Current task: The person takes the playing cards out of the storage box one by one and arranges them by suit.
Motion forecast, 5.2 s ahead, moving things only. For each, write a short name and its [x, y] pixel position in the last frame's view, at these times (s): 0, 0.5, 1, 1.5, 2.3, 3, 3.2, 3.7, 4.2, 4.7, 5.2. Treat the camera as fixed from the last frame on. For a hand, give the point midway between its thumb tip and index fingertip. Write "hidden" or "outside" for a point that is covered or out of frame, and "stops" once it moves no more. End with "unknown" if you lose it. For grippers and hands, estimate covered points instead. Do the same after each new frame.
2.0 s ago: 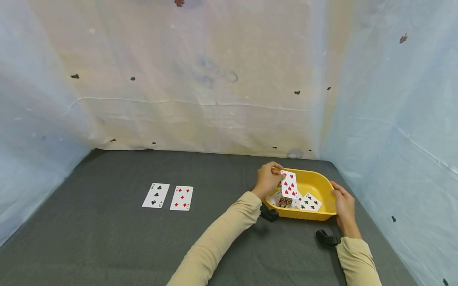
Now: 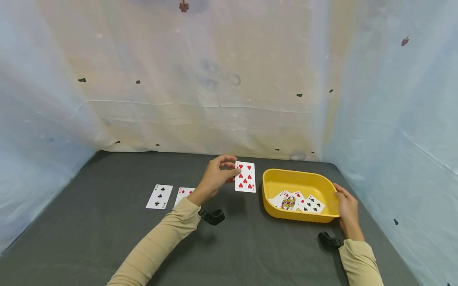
seven of hearts card: hidden [228, 184] [216, 192] [214, 197] [211, 201] stops

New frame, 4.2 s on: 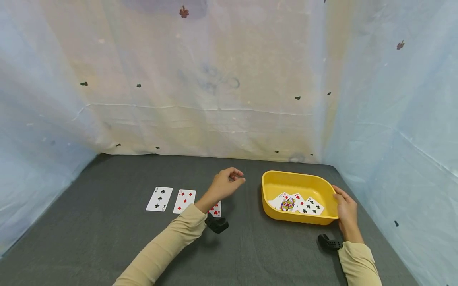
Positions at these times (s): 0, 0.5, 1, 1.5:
left hand: [242, 179] [264, 181] [277, 184] [281, 188]

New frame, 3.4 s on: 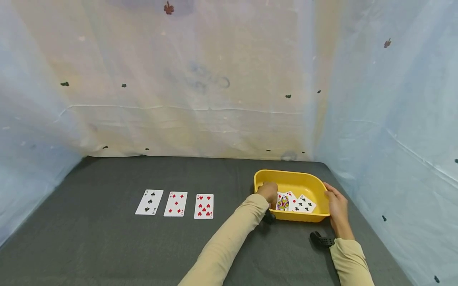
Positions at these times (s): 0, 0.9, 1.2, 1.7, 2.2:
queen of diamonds card: [282, 203] [285, 198] [285, 193] [282, 188] [279, 186]
left hand: [272, 205] [276, 191] [275, 185] [273, 179] [271, 179]

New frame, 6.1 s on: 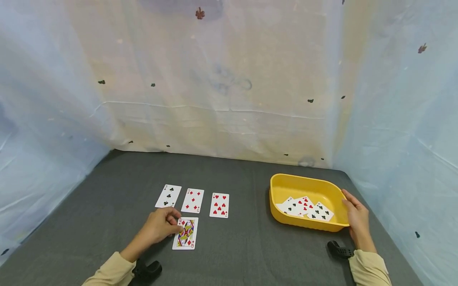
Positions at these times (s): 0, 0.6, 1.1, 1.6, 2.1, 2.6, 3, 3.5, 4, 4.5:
left hand: [178, 225] [195, 204] [223, 199] [248, 193] [271, 193] [289, 196] [294, 199] [295, 205] [293, 209] [290, 209]

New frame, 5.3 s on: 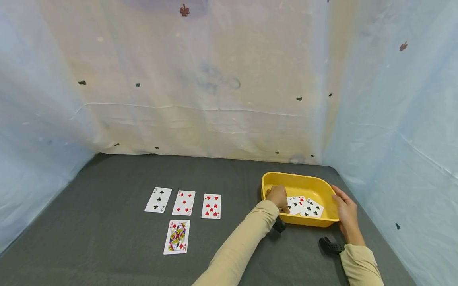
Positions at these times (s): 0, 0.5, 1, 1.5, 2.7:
three of spades card: [293, 205] [293, 205] [294, 202] [295, 198] [275, 175]
left hand: [285, 210] [286, 208] [288, 198] [288, 193] [265, 173]

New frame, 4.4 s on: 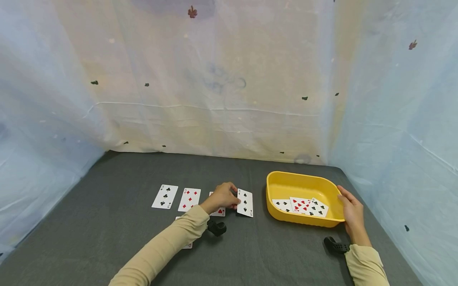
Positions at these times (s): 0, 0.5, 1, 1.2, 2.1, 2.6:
left hand: [236, 199] [234, 201] [235, 197] [239, 194] [276, 188] [291, 192]

